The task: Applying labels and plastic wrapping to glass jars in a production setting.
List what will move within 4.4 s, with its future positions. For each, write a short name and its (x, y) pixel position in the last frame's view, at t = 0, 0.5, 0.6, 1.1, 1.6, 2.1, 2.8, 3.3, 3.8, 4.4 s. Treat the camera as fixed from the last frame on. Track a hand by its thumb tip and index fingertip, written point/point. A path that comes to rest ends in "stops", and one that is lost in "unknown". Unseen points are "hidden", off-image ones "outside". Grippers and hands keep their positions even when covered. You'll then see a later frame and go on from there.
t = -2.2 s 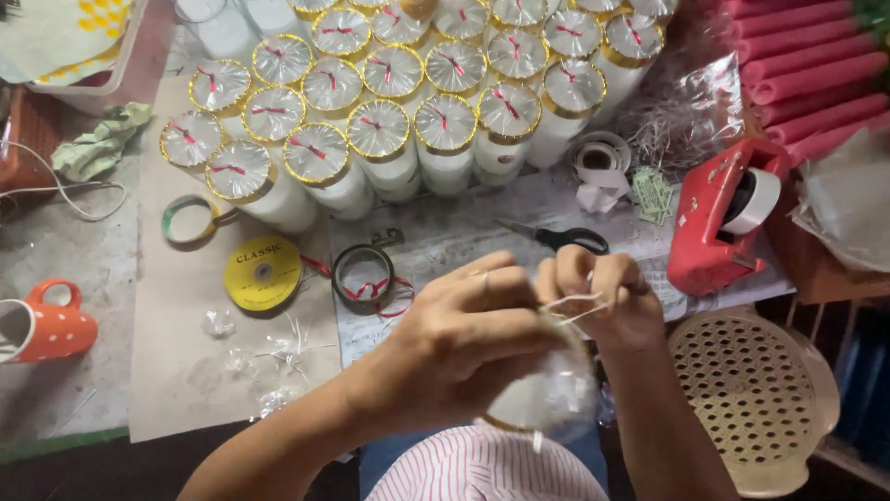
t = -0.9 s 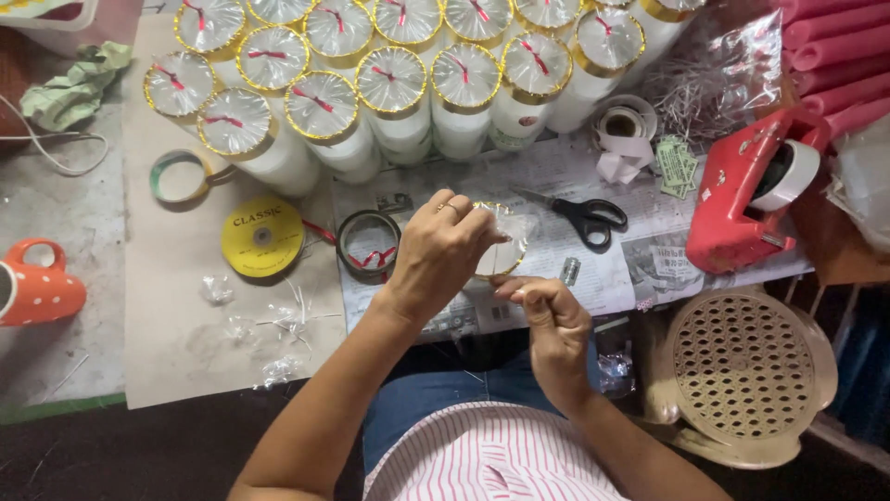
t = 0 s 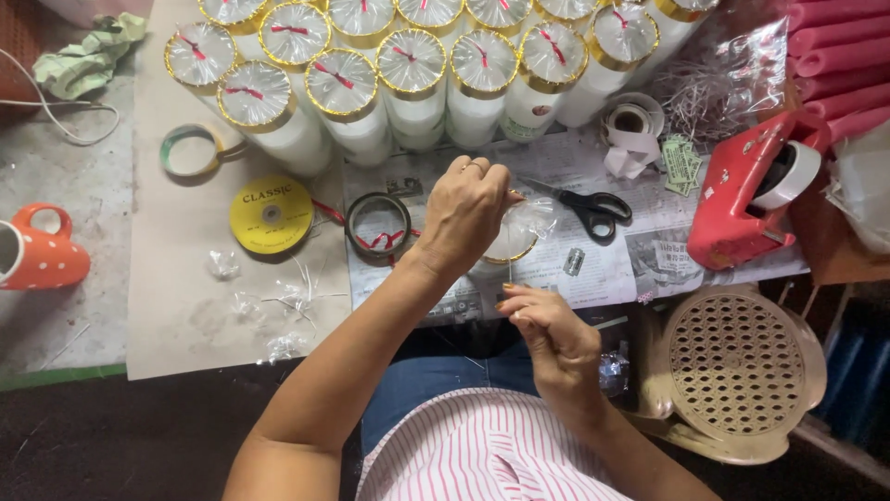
black scissors: (581, 206) (581, 206) (581, 206) (581, 206) (581, 206) (581, 206) (581, 206) (584, 203) (610, 220) (560, 319)
thin white string: (508, 264) (451, 219) (453, 214) (463, 193) (471, 203) (456, 193) (505, 209) (500, 222) (503, 199) (498, 188)
left hand: (520, 192)/(495, 196) (467, 217)/(472, 229) (464, 223)/(466, 233) (467, 207)/(471, 204) (461, 211)/(469, 207) (458, 205)/(465, 203) (455, 256)/(461, 268) (446, 224)/(448, 227) (493, 174)/(493, 180) (479, 158)/(475, 174)
right hand: (522, 319)/(512, 326) (426, 274)/(434, 287) (424, 253)/(414, 243) (469, 183)/(474, 182) (462, 149)/(452, 122) (478, 154)/(473, 176) (565, 116)/(566, 133) (611, 226)/(604, 204) (622, 253)/(622, 219) (581, 360)/(534, 331)

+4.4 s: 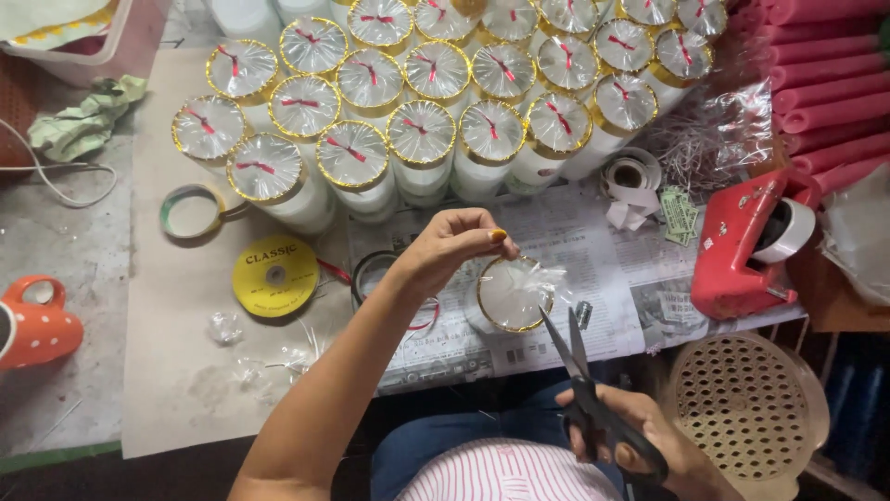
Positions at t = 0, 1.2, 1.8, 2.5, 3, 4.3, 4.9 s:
black scissors: (590, 397) (672, 374) (543, 399) (582, 294) (583, 282) stops
thin red ribbon: (420, 317) (420, 317) (420, 317) (420, 317) (406, 305) (523, 306) (524, 275)
thin white string: (520, 262) (554, 271) (495, 290) hidden hidden hidden hidden
left hand: (501, 234)/(496, 247) (554, 264)/(580, 235) (474, 273)/(486, 242) (381, 404)/(379, 372) (415, 313)/(418, 312) (507, 309)/(512, 293) (517, 302)/(532, 308)
right hand: (618, 447)/(559, 402) (667, 435)/(603, 382) (573, 383)/(514, 365) (626, 288)/(620, 253) (595, 320)/(587, 305) (570, 313)/(566, 310) (529, 258)/(521, 255)

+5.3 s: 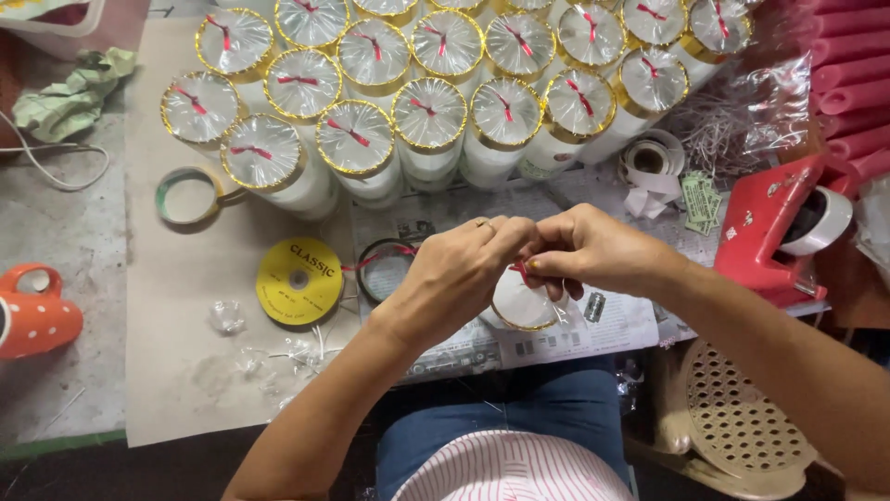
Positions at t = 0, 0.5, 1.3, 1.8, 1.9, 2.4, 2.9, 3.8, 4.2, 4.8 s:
black scissors: (603, 291) (603, 291) (603, 291) (603, 291) (603, 291) (603, 291) (603, 291) (601, 434) (556, 358) (682, 389)
thin red ribbon: (521, 269) (519, 249) (509, 261) (510, 250) (511, 251) (517, 255) (523, 267) (516, 266) (510, 265) (390, 291)
left hand: (519, 249)/(528, 237) (508, 266)/(507, 270) (524, 283)/(523, 264) (520, 269)/(518, 274) (521, 273)/(522, 278) (522, 289)/(527, 294) (528, 324)/(518, 263) (502, 263)/(502, 264) (500, 264)/(498, 269) (535, 267)/(543, 221)
right hand: (533, 269)/(523, 273) (526, 268)/(520, 270) (530, 268)/(528, 260) (519, 247)/(511, 242) (520, 245)/(510, 239) (516, 234)/(513, 228) (586, 228)/(584, 214) (618, 431)/(556, 381) (566, 345)/(531, 335) (677, 408)/(636, 326)

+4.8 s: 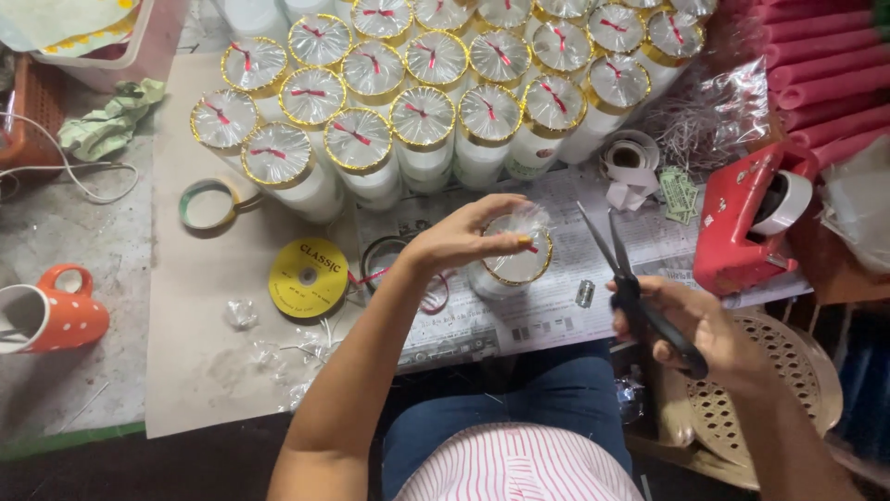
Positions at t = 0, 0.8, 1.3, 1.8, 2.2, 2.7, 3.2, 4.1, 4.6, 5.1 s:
plastic-wrapped candle jar with gold rim: (510, 257) (510, 257) (510, 257) (510, 257) (509, 249) (326, 179) (121, 17) (147, 27) (147, 27) hidden
black scissors: (633, 295) (577, 250) (582, 256) (602, 230) (608, 244) (609, 248) (611, 248) (617, 249) (619, 251) (613, 225)
open glass jar with white candle: hidden hidden hidden hidden hidden hidden outside outside outside (330, 45)
left hand: (521, 242)/(528, 206) (536, 223)/(535, 224) (532, 229)/(541, 233) (565, 244)/(562, 258) (541, 300)/(487, 207) (350, 234)/(248, 122) (144, 1)/outside (270, 4)/outside outside (319, 18)/outside
right hand: (653, 353)/(615, 289) (604, 277)/(572, 223) (613, 276)/(573, 235) (617, 254)/(587, 218) (634, 264)/(622, 240) (629, 269)/(617, 242) (634, 285)/(627, 242) (633, 269)/(622, 244) (637, 284)/(632, 249) (627, 257)/(629, 222)

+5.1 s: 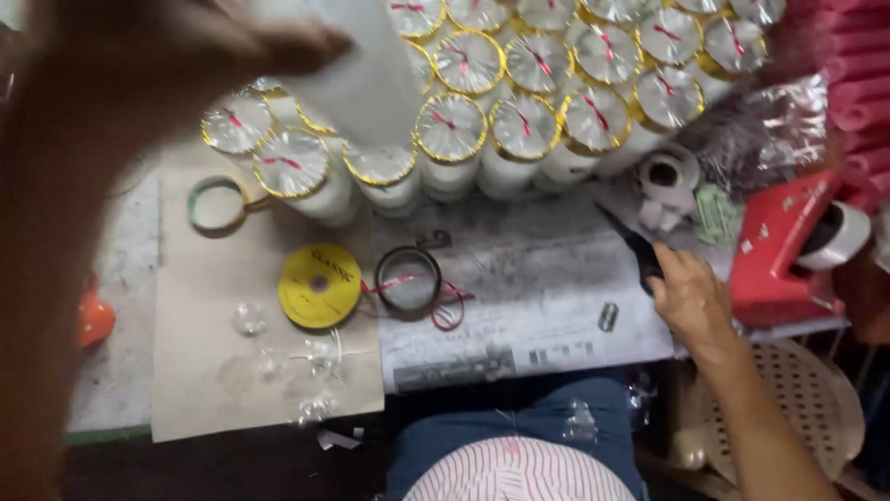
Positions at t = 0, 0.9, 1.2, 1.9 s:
open glass jar with white candle: (355, 70) (543, 259) stops
left hand: (345, 44)/outside (493, 358)/(473, 299) (530, 391)/(532, 355) (636, 195)/(637, 186)
right hand: (652, 285)/(657, 248) (688, 276)/(686, 268) (660, 200)/(667, 187) (656, 189)/(642, 182)

